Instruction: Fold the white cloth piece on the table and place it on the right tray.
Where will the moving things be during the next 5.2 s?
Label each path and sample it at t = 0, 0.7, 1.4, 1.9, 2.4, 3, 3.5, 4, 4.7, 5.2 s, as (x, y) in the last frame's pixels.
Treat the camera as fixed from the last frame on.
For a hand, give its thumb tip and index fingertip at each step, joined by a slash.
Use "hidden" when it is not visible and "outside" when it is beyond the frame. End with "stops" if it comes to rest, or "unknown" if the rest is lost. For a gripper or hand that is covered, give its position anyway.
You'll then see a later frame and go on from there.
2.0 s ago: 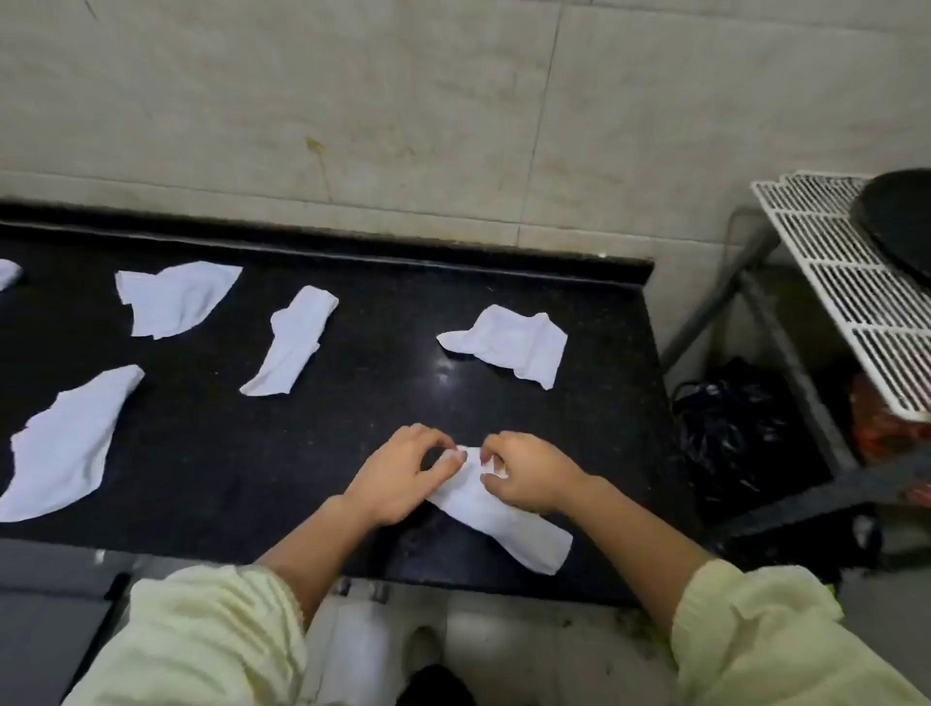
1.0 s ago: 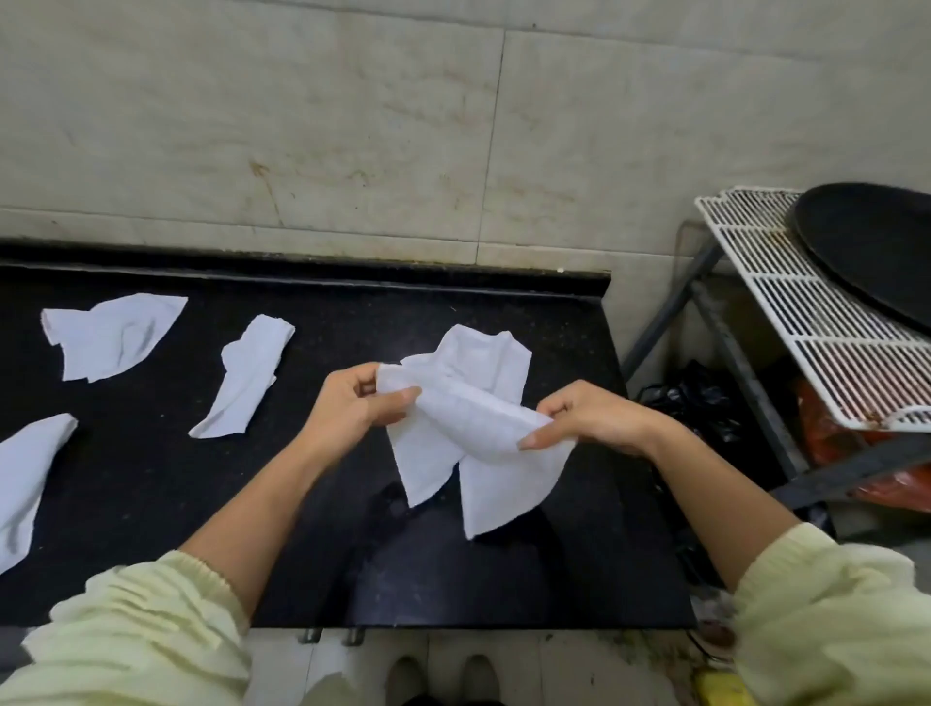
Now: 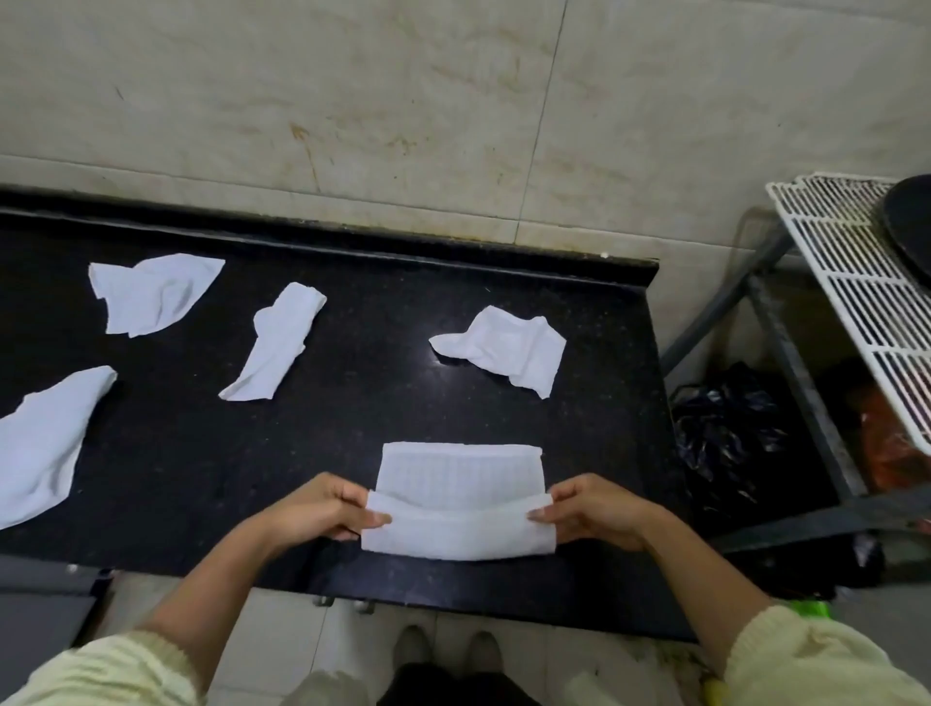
white cloth: (460, 499) (458, 484) (458, 484) (456, 485) (432, 481) (418, 468) (415, 484) (417, 486) (522, 342) (859, 204)
left hand: (389, 522)/(388, 524) (393, 451)/(379, 460) (407, 507)/(381, 476) (410, 504)/(384, 478) (383, 507)/(375, 471) (383, 505)/(375, 471) (353, 478)/(366, 470) (391, 493)/(373, 498) (493, 367)/(502, 319) (876, 175)/(861, 159)
right hand: (531, 522)/(535, 519) (527, 454)/(537, 459) (529, 500)/(554, 489) (526, 490)/(538, 491) (467, 463)/(482, 456) (391, 485)/(393, 479) (444, 462)/(437, 466) (445, 485)/(451, 486) (556, 355)/(557, 331) outside

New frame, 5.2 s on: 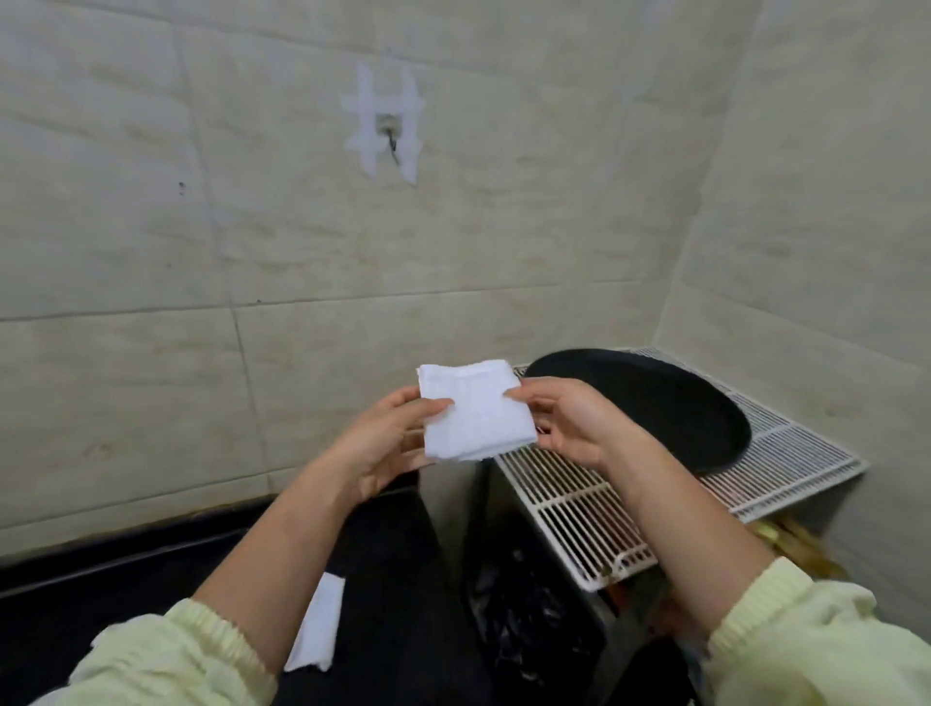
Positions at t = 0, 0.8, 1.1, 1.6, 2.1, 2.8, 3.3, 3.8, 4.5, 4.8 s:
white cloth: (476, 410) (592, 415) (593, 420) (588, 412) stops
white cloth: (319, 623) (319, 623) (319, 623) (319, 623) (319, 623) (279, 610) (295, 613) (259, 599) (192, 571) (205, 570)
left hand: (452, 407)/(450, 391) (582, 411)/(576, 405) (585, 419)/(570, 419) (517, 392)/(504, 389) (284, 519)/(284, 503) (225, 611)/(216, 600) (263, 594)/(248, 585) (210, 569)/(218, 572) (90, 549)/(109, 541) (82, 606)/(105, 596)
right hand: (508, 399)/(502, 390) (622, 402)/(614, 395) (626, 406)/(620, 401) (564, 385)/(561, 376) (342, 514)/(345, 508) (314, 596)/(330, 569) (330, 588)/(337, 579) (301, 598)/(316, 599) (288, 521)/(304, 515) (303, 535)/(311, 528)

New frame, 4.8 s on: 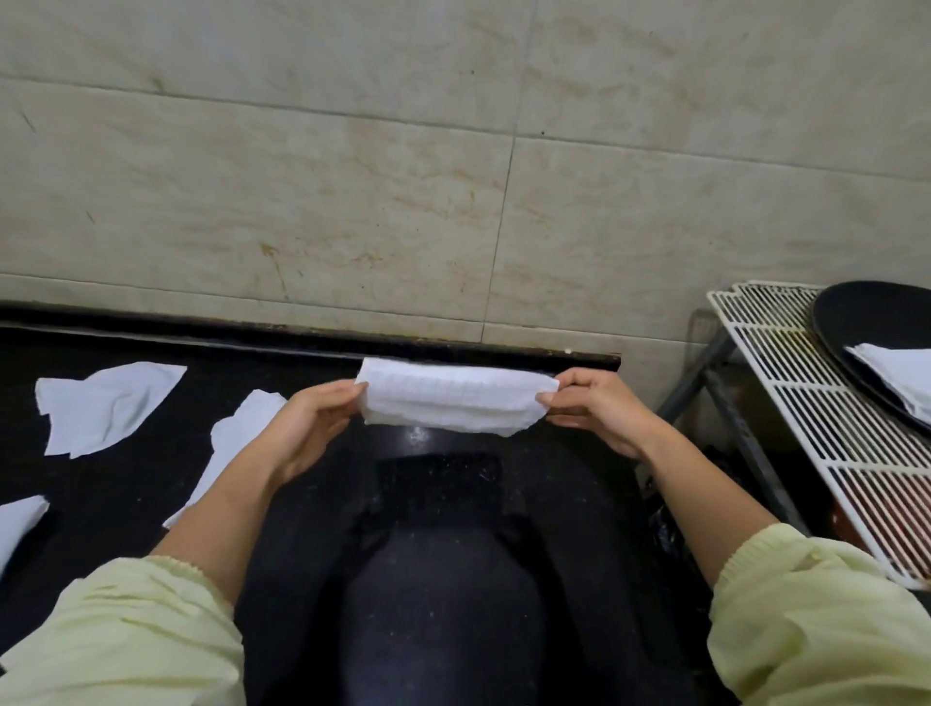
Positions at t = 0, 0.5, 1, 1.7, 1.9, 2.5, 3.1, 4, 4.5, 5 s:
white cloth: (452, 397) (447, 533) (447, 517) (444, 511) (443, 513) (444, 519) (442, 520) (393, 522) (394, 513) (396, 524)
left hand: (366, 391)/(381, 389) (372, 570)/(382, 573) (374, 515)/(383, 520) (385, 509)/(368, 499) (417, 533)/(391, 508) (387, 557)/(367, 513) (376, 549)/(360, 507) (365, 548)/(357, 512) (360, 551)/(355, 513) (335, 531)/(340, 512)
right hand: (536, 398)/(545, 394) (535, 558)/(543, 549) (513, 481)/(517, 484) (505, 477)/(508, 475) (491, 520)/(498, 527) (508, 522)/(526, 510) (499, 509)/(507, 515) (399, 512)/(402, 506) (371, 535)/(378, 531) (431, 501)/(423, 508)

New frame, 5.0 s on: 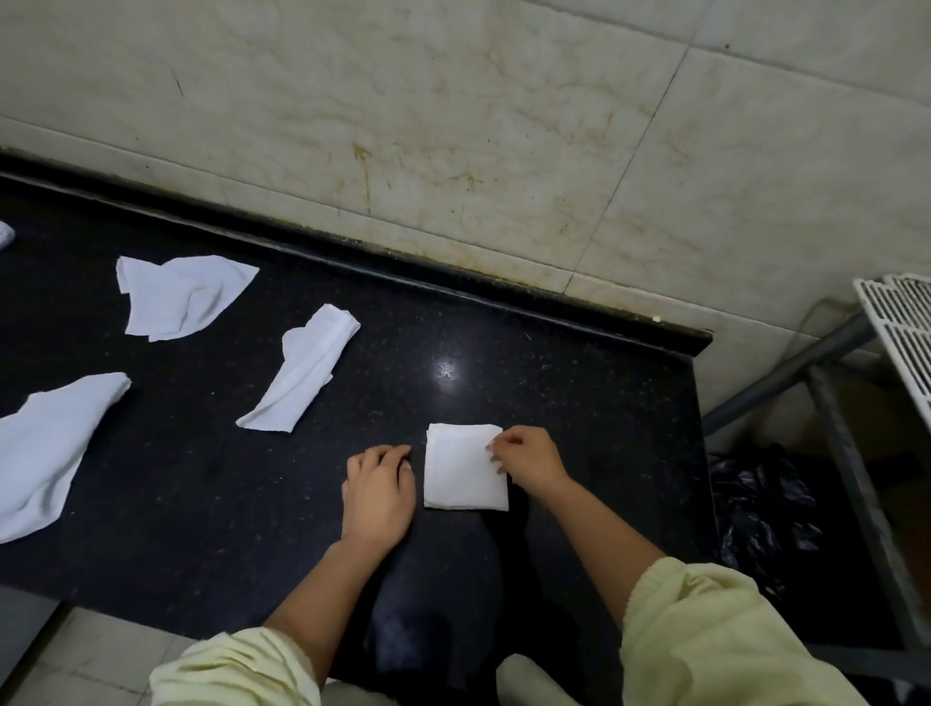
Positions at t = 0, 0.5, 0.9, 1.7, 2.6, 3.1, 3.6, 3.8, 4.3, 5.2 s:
white cloth: (465, 466) (465, 471) (496, 455) (900, 366) outside outside outside outside outside hidden
left hand: (402, 460)/(405, 441) (441, 478)/(423, 486) (463, 461)/(467, 455) (820, 339)/(816, 321) outside outside outside outside (778, 345)/(767, 319) (249, 439)/(239, 417)
right hand: (498, 448)/(489, 454) (491, 472)/(497, 470) (520, 456)/(507, 448) (906, 359)/(894, 355) outside outside outside outside (853, 360)/(847, 331) (325, 416)/(334, 393)

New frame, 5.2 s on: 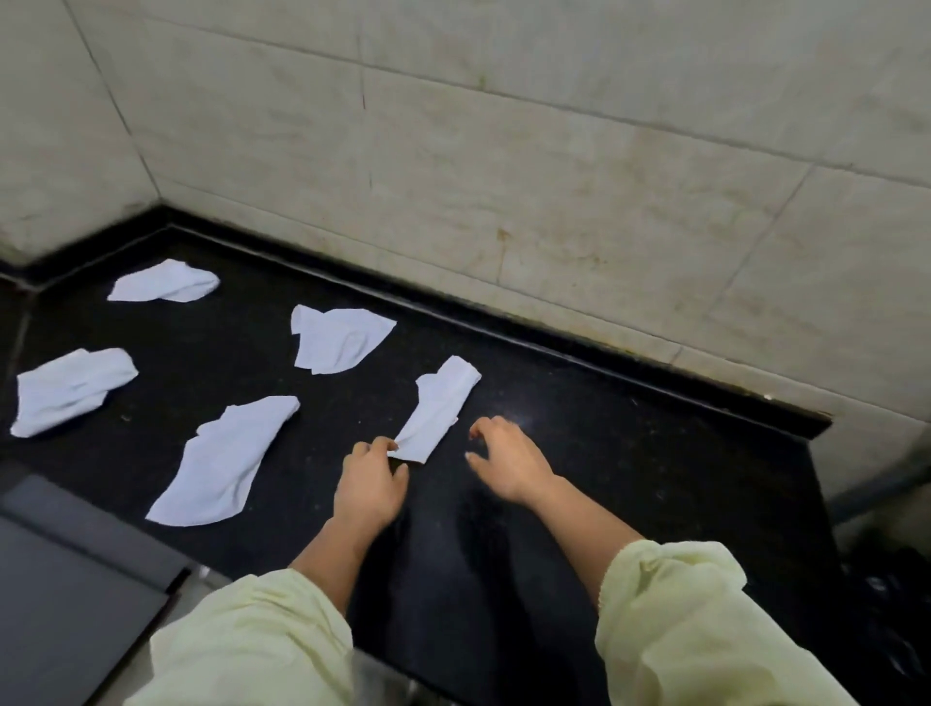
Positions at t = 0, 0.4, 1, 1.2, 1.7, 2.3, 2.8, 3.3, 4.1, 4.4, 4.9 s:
white cloth: (438, 408) (432, 403) (417, 413) (407, 403) (436, 394) (474, 346) (448, 457) (449, 475) (451, 472) stops
left hand: (402, 461)/(391, 443) (393, 451)/(383, 445) (375, 387)/(380, 407) (361, 347)/(364, 381) (388, 306)/(381, 330) (413, 303)/(420, 308) (380, 457)/(383, 458) (386, 460)/(391, 463) (396, 428)/(383, 435) (402, 439)/(378, 437) (392, 464)/(372, 455)
right hand: (467, 449)/(472, 430) (425, 428)/(414, 404) (427, 397)/(428, 396) (446, 390)/(446, 392) (484, 366)/(497, 375) (550, 334)/(552, 334) (524, 486)/(521, 484) (511, 473)/(514, 481) (514, 444)/(523, 458) (508, 444)/(518, 453) (506, 484)/(518, 500)

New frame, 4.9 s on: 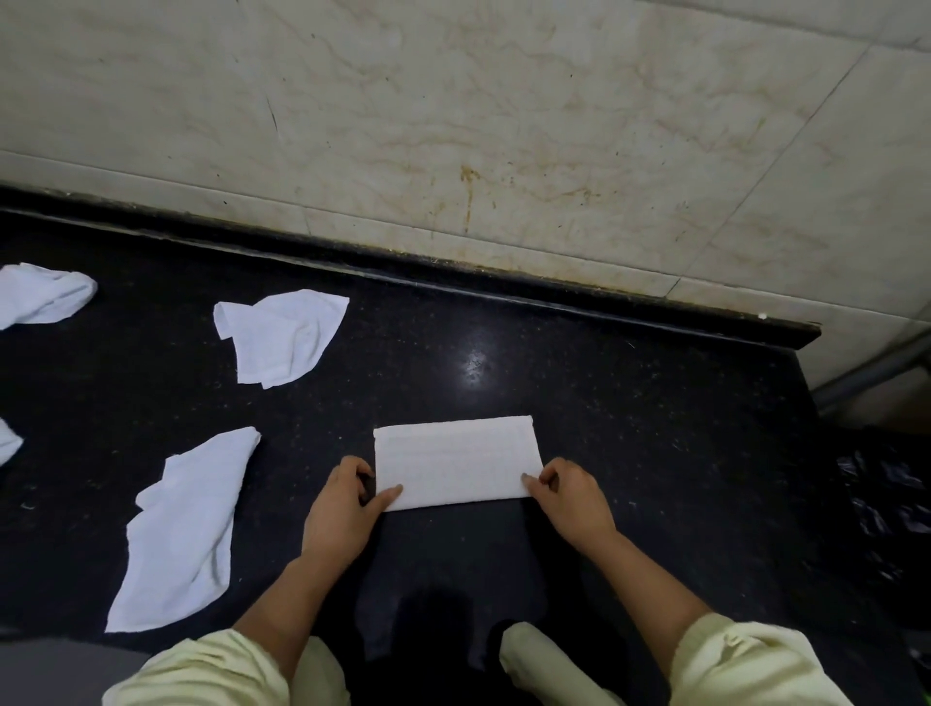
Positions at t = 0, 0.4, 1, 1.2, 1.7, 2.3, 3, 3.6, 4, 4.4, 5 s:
white cloth: (457, 461) (456, 463) (454, 463) (445, 463) (404, 459) (410, 455) (415, 465) (433, 461) (517, 459) (738, 529) outside
left hand: (398, 484)/(371, 478) (398, 486)/(370, 471) (391, 485)/(371, 470) (386, 484)/(371, 471) (384, 488)/(371, 472) (366, 474)/(368, 473) (379, 470)/(363, 463) (414, 461)/(417, 458) (502, 449)/(505, 446) (770, 545)/(766, 506) outside
right hand: (527, 474)/(543, 488) (528, 480)/(549, 459) (526, 452)/(534, 457) (506, 447)/(513, 443) (403, 467)/(411, 456) (393, 475)/(394, 468) (468, 475)/(464, 475) (455, 460)/(452, 456) (541, 488)/(530, 481) (755, 546)/(712, 537) outside

